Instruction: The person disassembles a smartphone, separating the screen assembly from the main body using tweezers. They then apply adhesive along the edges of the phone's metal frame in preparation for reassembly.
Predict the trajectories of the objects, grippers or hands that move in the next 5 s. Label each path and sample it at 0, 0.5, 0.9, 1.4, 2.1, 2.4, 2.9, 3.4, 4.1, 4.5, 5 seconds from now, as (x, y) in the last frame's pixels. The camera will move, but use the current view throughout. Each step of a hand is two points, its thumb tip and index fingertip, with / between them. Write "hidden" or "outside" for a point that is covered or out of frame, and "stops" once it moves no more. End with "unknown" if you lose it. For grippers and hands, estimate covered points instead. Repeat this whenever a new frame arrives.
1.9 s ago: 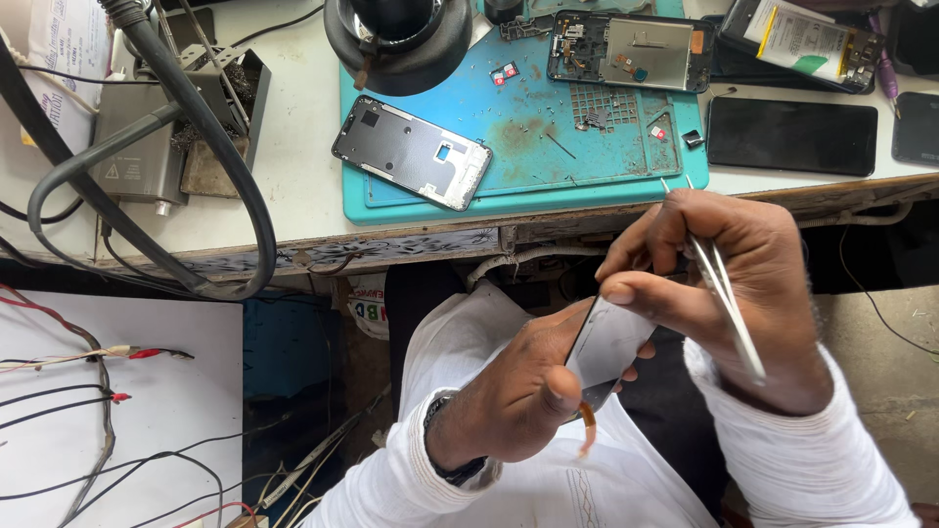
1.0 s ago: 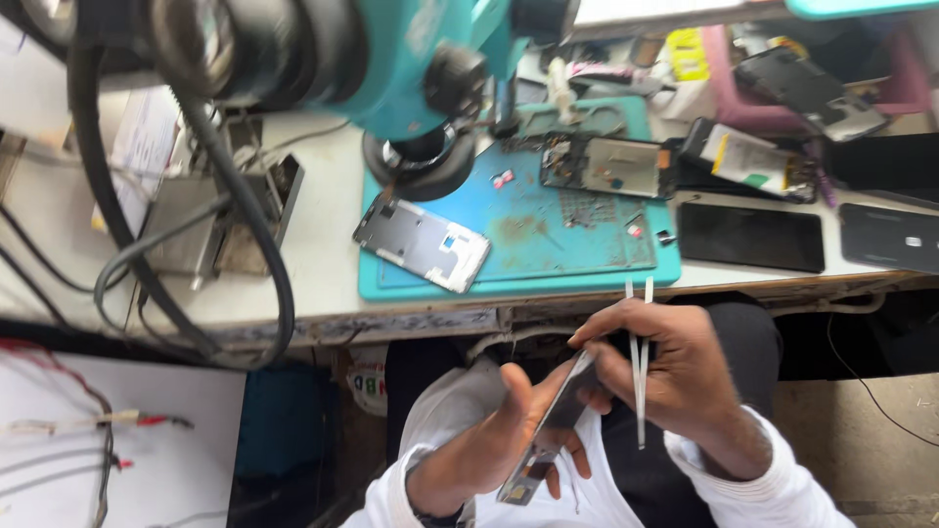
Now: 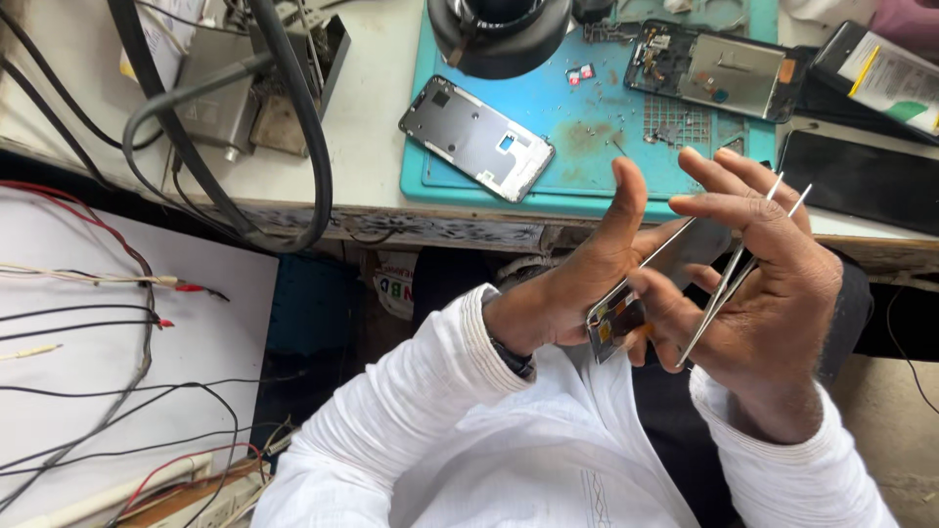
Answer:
phone screen with orange flex cable: (654, 286) (661, 274) (657, 278) (635, 244) (667, 295) (668, 322) (664, 322) (643, 299) (690, 348) (661, 354) (642, 324)
metal tweezers: (738, 274) (738, 283) (739, 288) (836, 405) (804, 303) (793, 273) (768, 300) (831, 359) (790, 403) (759, 410) (696, 375)
left hand: (602, 174)/(715, 221) (610, 183)/(703, 221) (606, 182)/(710, 212) (592, 197)/(679, 164) (664, 262)/(706, 256) (661, 302)/(697, 300) (665, 318)/(704, 315) (606, 255)/(678, 251) (644, 293)/(662, 269) (527, 263)/(542, 276) (623, 306)/(623, 292)
right hand: (627, 272)/(680, 202) (609, 289)/(684, 210) (627, 288)/(698, 217) (814, 361)/(803, 330) (714, 279)/(758, 242) (684, 260)/(741, 194) (670, 262)/(701, 242) (772, 299)/(759, 277) (729, 368)/(724, 335) (705, 370)/(702, 352) (664, 371)/(659, 345)

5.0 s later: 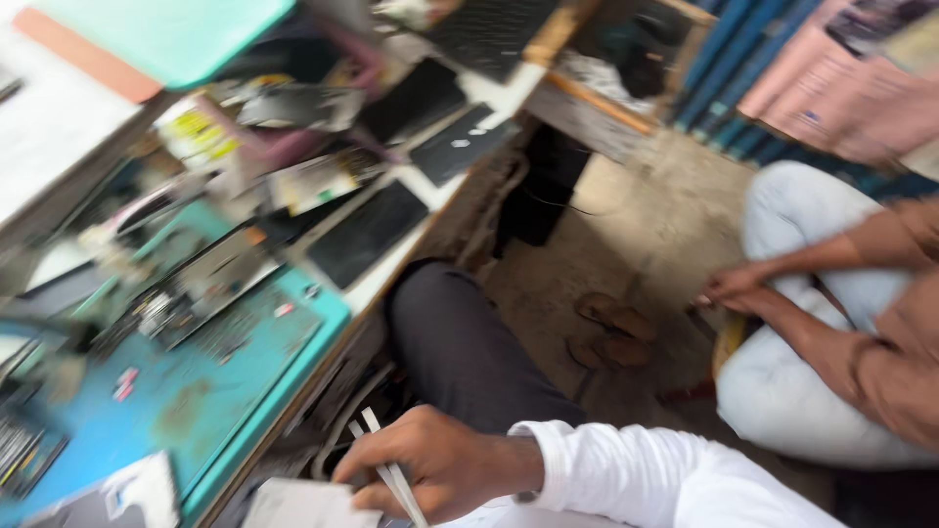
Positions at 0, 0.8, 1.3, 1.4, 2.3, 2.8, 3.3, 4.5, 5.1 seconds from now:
phone screen with orange flex cable: (311, 507) (292, 523) outside (284, 486) (327, 418) (328, 392) (316, 462) outside outside
metal tweezers: (390, 469) (358, 483) (365, 451) (362, 427) (404, 386) (406, 374) (403, 429) (406, 486) (416, 168)
metal phone frame: (103, 502) (103, 502) (103, 502) (103, 502) outside (153, 512) (124, 526) stops
left hand: (331, 468)/(333, 447) (320, 460)/(338, 456) outside outside outside (233, 521)/(251, 511) outside/(289, 506) outside outside
right hand: (362, 509)/(349, 489) (319, 519)/(298, 494) (316, 477)/(307, 475) (322, 448)/(311, 442) (365, 394)/(355, 390) (365, 376)/(361, 375) (356, 432)/(349, 431) (354, 495)/(348, 490) (395, 153)/(399, 139)

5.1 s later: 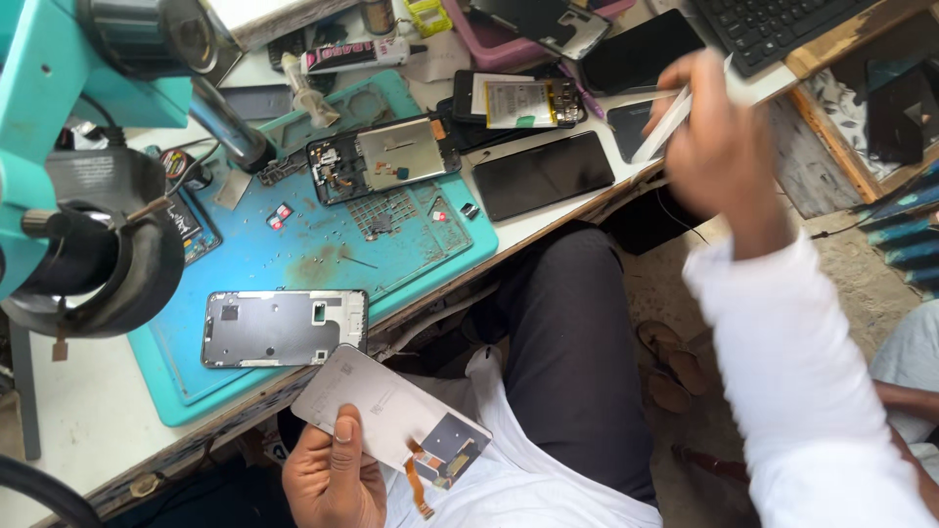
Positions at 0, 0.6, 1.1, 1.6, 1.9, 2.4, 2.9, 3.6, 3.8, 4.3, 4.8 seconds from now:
phone screen with orange flex cable: (390, 418) (419, 422) (416, 413) (394, 427) (390, 427) (348, 438) (195, 475) (191, 339) (186, 345) (132, 392) (132, 392)
white, black and pink adhesive tube: (357, 56) (357, 56) (357, 56) (357, 56) (357, 56) (357, 56) (389, 147) (451, 325) (458, 361) (512, 383) (515, 394)
small black tube cap: (418, 50) (418, 50) (418, 50) (418, 50) (418, 50) hidden hidden (465, 407) (460, 436) (454, 450) (447, 466)
black phone panel with silver end: (546, 21) (546, 21) (546, 21) (546, 21) outside hidden hidden hidden hidden (547, 9) (547, 9)
left hand: (345, 420)/(362, 402) (378, 415)/(386, 399) (383, 406)/(387, 389) (359, 409)/(374, 393) (356, 417)/(376, 407) (323, 437)/(342, 413) (184, 459)/(191, 427) (149, 342)/(131, 323) (137, 343)/(129, 331) (333, 513)/(342, 493) (402, 472)/(418, 466)
right hand: (656, 98)/(666, 85) (667, 14)/outside outside (574, 43)/outside (556, 24)/outside (495, 54)/(508, 10) (399, 55)/(399, 42) (462, 330)/(437, 317) (457, 377)/(441, 363) (499, 405)/(494, 369) (502, 414)/(498, 379)

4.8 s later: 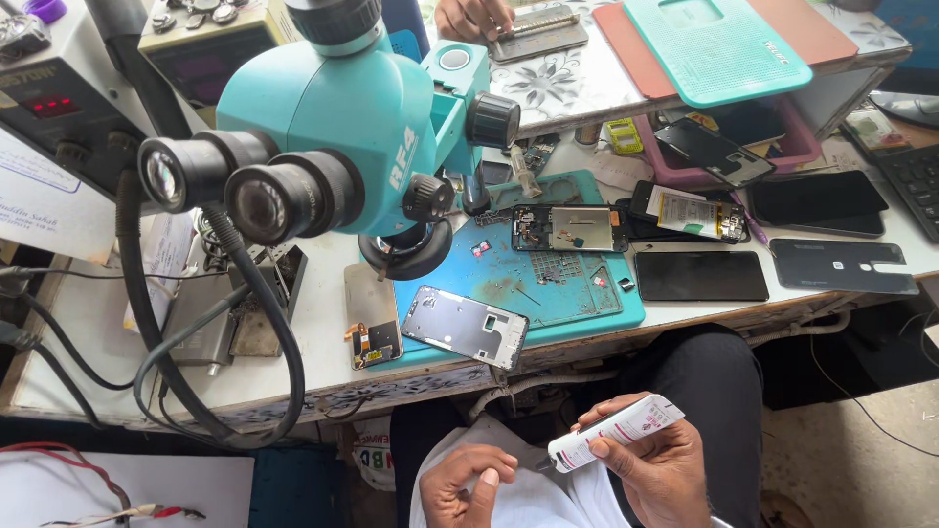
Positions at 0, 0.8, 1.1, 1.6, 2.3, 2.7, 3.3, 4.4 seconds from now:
white, black and pink adhesive tube: (615, 433) (609, 443) (608, 443) (586, 449) (598, 383) (529, 365) (498, 349) (540, 415)
small black tube cap: (543, 465) (536, 474) (534, 472) (499, 460) (503, 381) (531, 336) (535, 329) hidden
left hand: (489, 470)/(505, 471) (489, 476)/(502, 489) (491, 475)/(504, 469) (510, 466)/(511, 456) (489, 413)/(501, 376) (545, 379)/(548, 333) (548, 372)/(516, 305) (562, 442)/(541, 405)
right hand: (599, 445)/(602, 415) (594, 447)/(602, 423) (596, 450)/(602, 425) (606, 437)/(589, 424) (638, 405)/(614, 376) (594, 387)/(572, 367) (534, 342)/(549, 327) (655, 242)/(661, 231)

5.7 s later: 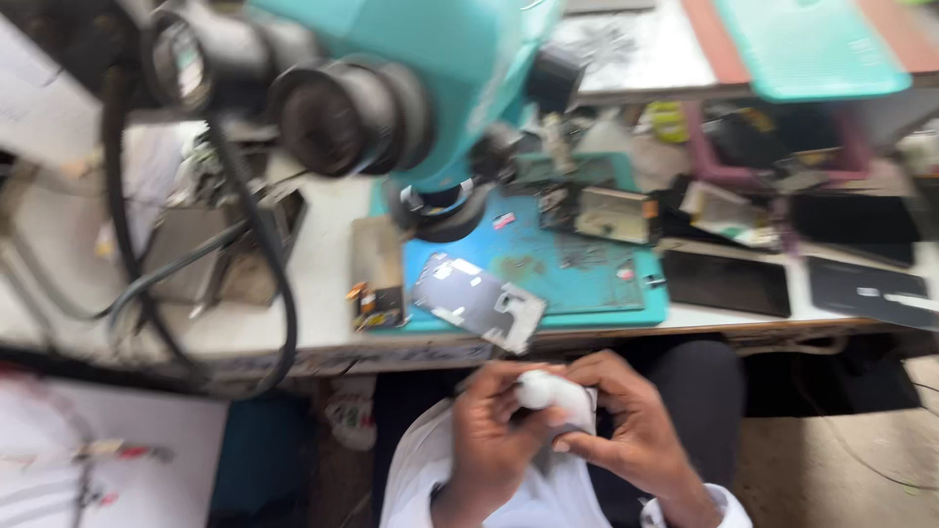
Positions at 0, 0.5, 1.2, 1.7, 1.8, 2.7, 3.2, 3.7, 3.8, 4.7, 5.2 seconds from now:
metal phone frame: (477, 302) (477, 302) (525, 304) (563, 359) (564, 380) (551, 393) (543, 374) (532, 367) (530, 364) stops
white, black and pink adhesive tube: (555, 399) (616, 316) (621, 342) (670, 417) (675, 444) (692, 381) (660, 331) (620, 309) (614, 308) (605, 308) (603, 306)
left hand: (567, 407)/(547, 368) (491, 338)/(491, 331) (528, 348)/(529, 345) (532, 337)/(530, 287) (534, 343)/(536, 304) (522, 344)/(529, 316) (518, 322)/(526, 306) (510, 320)/(516, 307) stops
right hand: (564, 428)/(564, 379) (568, 330)/(576, 325) (574, 340)/(574, 307) (621, 422)/(618, 395) (627, 453)/(620, 424) (668, 407)/(676, 373) (657, 348)/(671, 313) (620, 311)/(626, 301) (619, 312)/(623, 302) (604, 315)/(614, 303) (603, 313)/(613, 301)

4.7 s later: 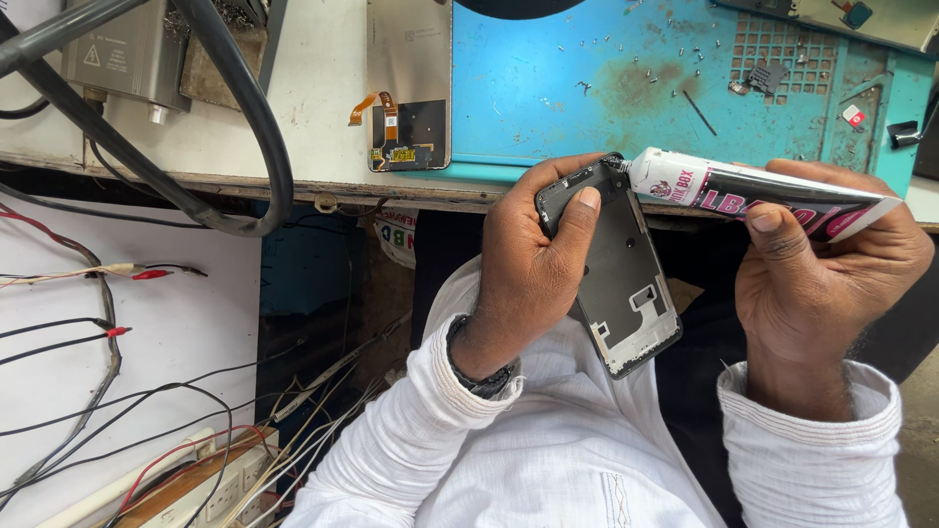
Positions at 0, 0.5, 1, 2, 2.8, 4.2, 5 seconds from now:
white, black and pink adhesive tube: (763, 197) (764, 195) (755, 198) (754, 204) (739, 227) (736, 247) (741, 258)
right hand: (760, 210)/(782, 191) (760, 209)/(784, 189) (758, 214)/(784, 189) (745, 219)/(781, 195) (724, 236)/(768, 209) (727, 253)/(771, 230) (732, 267)/(772, 248)

